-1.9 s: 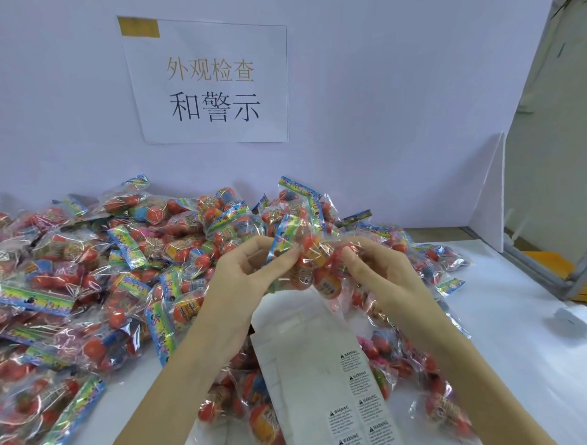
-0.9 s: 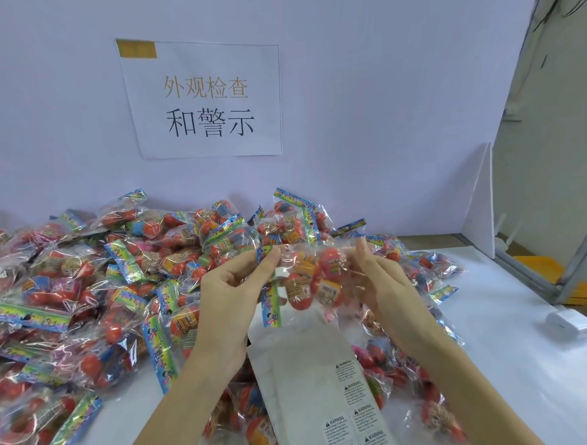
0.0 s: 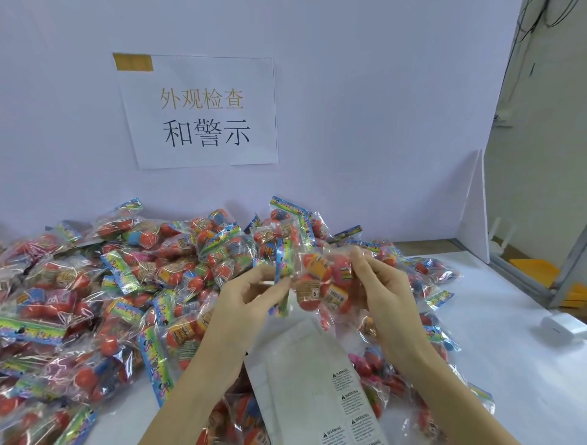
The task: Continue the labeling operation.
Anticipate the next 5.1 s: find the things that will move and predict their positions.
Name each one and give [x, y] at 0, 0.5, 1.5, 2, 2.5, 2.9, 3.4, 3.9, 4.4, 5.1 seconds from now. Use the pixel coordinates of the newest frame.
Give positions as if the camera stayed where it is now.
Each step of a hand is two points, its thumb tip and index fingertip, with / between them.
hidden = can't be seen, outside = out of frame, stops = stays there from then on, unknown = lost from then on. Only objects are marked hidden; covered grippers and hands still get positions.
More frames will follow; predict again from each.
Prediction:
clear bag of toy eggs: [316, 278] [298, 284] [312, 283] [303, 284] [301, 286] [304, 299] [294, 290] [272, 268] [270, 265] [277, 268]
sheet of warning labels: [312, 387] [312, 387] [312, 387] [312, 387] [312, 387] [312, 387] [312, 387] [315, 391] [321, 365] [324, 370]
left hand: [293, 275]/[295, 284] [261, 257]/[273, 274] [270, 297]/[306, 274] [275, 264]/[286, 259] [271, 266]/[282, 262] [285, 261]/[287, 254] [273, 249]/[286, 270] [264, 280]/[290, 289] [296, 301]/[297, 282] [301, 298]/[303, 297]
right hand: [355, 247]/[326, 258] [338, 257]/[310, 282] [338, 263]/[325, 253] [335, 261]/[313, 268] [350, 250]/[317, 262] [323, 279]/[306, 276] [310, 301]/[294, 272] [318, 365]/[312, 314] [317, 333]/[314, 304] [321, 313]/[315, 309]

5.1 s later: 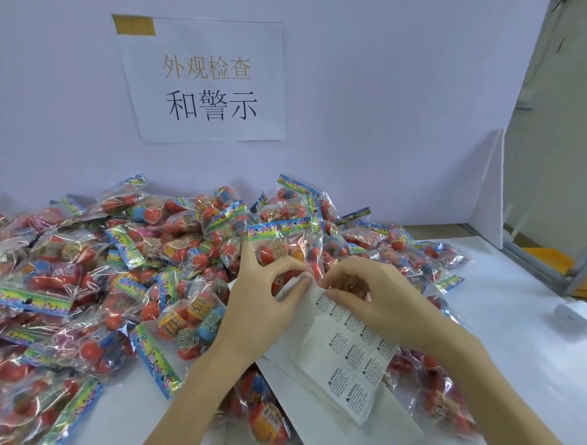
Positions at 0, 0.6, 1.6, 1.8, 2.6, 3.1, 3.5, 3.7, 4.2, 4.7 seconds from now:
clear bag of toy eggs: [284, 246] [280, 247] [274, 225] [284, 225] [289, 227] [295, 231] [295, 231] [293, 231] [296, 230] [299, 234]
sheet of warning labels: [332, 349] [327, 342] [325, 376] stops
small warning sticker: [325, 302] [323, 302] [354, 243] [344, 255] [337, 260] [320, 267] [321, 267] [319, 266] [318, 263] [314, 265]
left hand: [309, 277]/[311, 276] [306, 276]/[306, 272] [272, 247]/[269, 204] [283, 247]/[266, 197] [296, 254]/[304, 229] [306, 259]/[315, 229] [315, 267]/[315, 232] [313, 268]/[314, 233] [308, 259]/[307, 228] [307, 258]/[315, 231]
right hand: [328, 292]/[322, 288] [324, 300]/[321, 290] [365, 235]/[349, 238] [349, 244]/[340, 253] [346, 248]/[336, 257] [332, 259]/[326, 260] [329, 255]/[321, 258] [329, 257]/[322, 260] [335, 251]/[313, 252] [319, 257]/[306, 254]

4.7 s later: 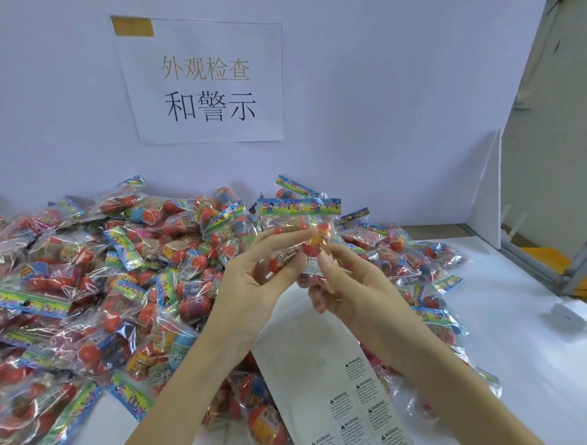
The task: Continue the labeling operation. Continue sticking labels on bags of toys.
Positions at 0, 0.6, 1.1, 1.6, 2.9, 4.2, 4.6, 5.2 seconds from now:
clear bag of red and pink toy eggs: hidden [327, 274] [327, 274] [333, 281] [315, 268] [312, 239] [286, 247] [304, 274]
left hand: [306, 258]/[314, 231] [286, 237]/[294, 236] [290, 259]/[297, 258] [315, 288]/[321, 288] [301, 254]/[303, 250] [277, 238]/[263, 240] [293, 248]/[292, 247] [289, 238]/[278, 226]
right hand: [318, 258]/[305, 255] [376, 224]/[367, 208] [360, 256]/[347, 260] [335, 303]/[332, 274] [347, 235]/[342, 273] [352, 246]/[337, 240] [328, 274]/[304, 251] [332, 274]/[318, 265]

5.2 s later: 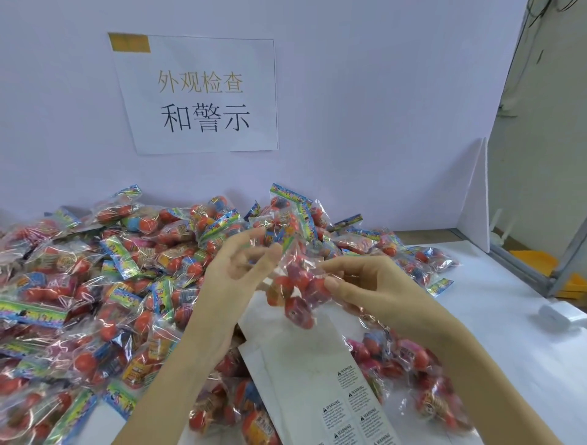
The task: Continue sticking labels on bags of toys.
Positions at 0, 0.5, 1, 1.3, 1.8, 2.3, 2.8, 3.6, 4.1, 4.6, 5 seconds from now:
clear bag of red and pink toy eggs: [295, 280] [304, 278] [303, 281] [284, 269] [300, 243] [302, 246] [306, 247] [303, 240] [303, 247] [323, 270] [326, 273]
left hand: [281, 245]/[271, 234] [273, 246]/[277, 261] [268, 242]/[279, 253] [244, 235]/[260, 246] [272, 246]/[271, 253] [258, 242]/[273, 243] [304, 265]/[290, 266] [301, 266]/[283, 223] [300, 267]/[296, 226] [308, 264]/[303, 257] [304, 261]/[308, 269]
right hand: [323, 279]/[310, 271] [339, 245]/[337, 263] [340, 246]/[338, 266] [309, 283]/[304, 283] [330, 263]/[324, 258] [338, 256]/[324, 264] [330, 247]/[314, 256] [338, 253]/[315, 260] [348, 237]/[317, 235] [341, 243]/[334, 254] [348, 243]/[338, 251]

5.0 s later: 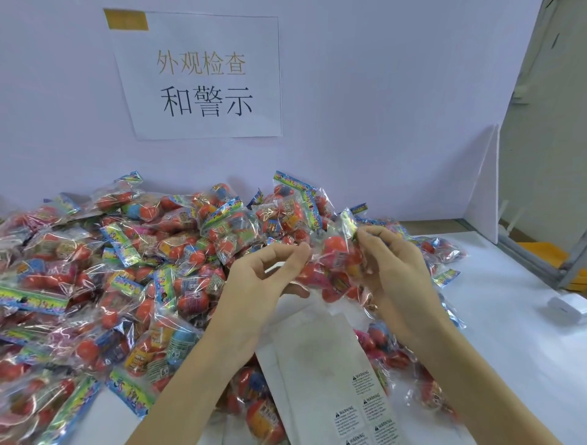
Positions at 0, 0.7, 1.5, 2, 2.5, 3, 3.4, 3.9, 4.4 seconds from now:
clear bag of red and pink toy eggs: [332, 261] [336, 273] [264, 215] [266, 224] [248, 221] [272, 208] [274, 223] stops
sheet of warning labels: [328, 381] [328, 381] [319, 322] [311, 300] [303, 294] [304, 295] [307, 304] stops
left hand: [310, 249]/[313, 257] [324, 269]/[310, 226] [279, 233]/[279, 225] [301, 285]/[287, 234] [287, 276]/[272, 233] [302, 269]/[293, 222] [292, 278]/[294, 230] [294, 282]/[295, 232] [296, 282]/[293, 233]
right hand: [355, 232]/[345, 240] [345, 234]/[340, 232] [316, 274]/[326, 244] [324, 255]/[329, 241] [316, 291]/[310, 262] [318, 276]/[314, 265] [317, 287]/[311, 268] [319, 286]/[311, 266] [319, 282]/[310, 255]

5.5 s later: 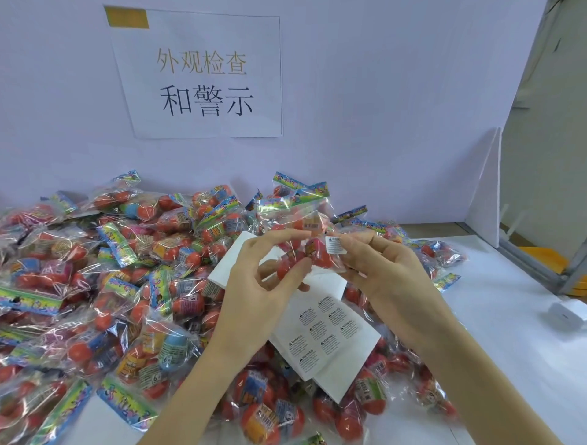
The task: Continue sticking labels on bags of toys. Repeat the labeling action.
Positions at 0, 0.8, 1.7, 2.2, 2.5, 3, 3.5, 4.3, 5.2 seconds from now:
clear bag of red and pink toy eggs: [298, 231] [292, 235] [296, 233] [297, 237] [467, 161] hidden hidden hidden hidden
clear bag of multicolored toy eggs: hidden hidden hidden hidden hidden hidden [369, 289] [365, 267] [317, 246]
sheet of warning labels: [314, 326] [314, 326] [314, 326] [314, 326] [314, 326] [314, 323] [319, 324] [318, 326] [303, 342]
small warning sticker: [336, 245] [318, 263] [314, 260] [310, 264] hidden hidden hidden hidden hidden
left hand: [308, 263]/[307, 236] [313, 258]/[306, 229] [313, 260]/[305, 224] [298, 253]/[300, 225] [262, 225]/[247, 194] [301, 282]/[302, 277] [325, 312]/[319, 285] [338, 305]/[320, 266] [307, 256]/[302, 242]
right hand: [344, 241]/[331, 245] [326, 256]/[324, 258] [321, 249]/[311, 262] [310, 255]/[300, 270] [426, 205]/[398, 194] [338, 247]/[325, 261] [357, 284]/[351, 269] [359, 233]/[365, 226] [348, 234]/[338, 247]

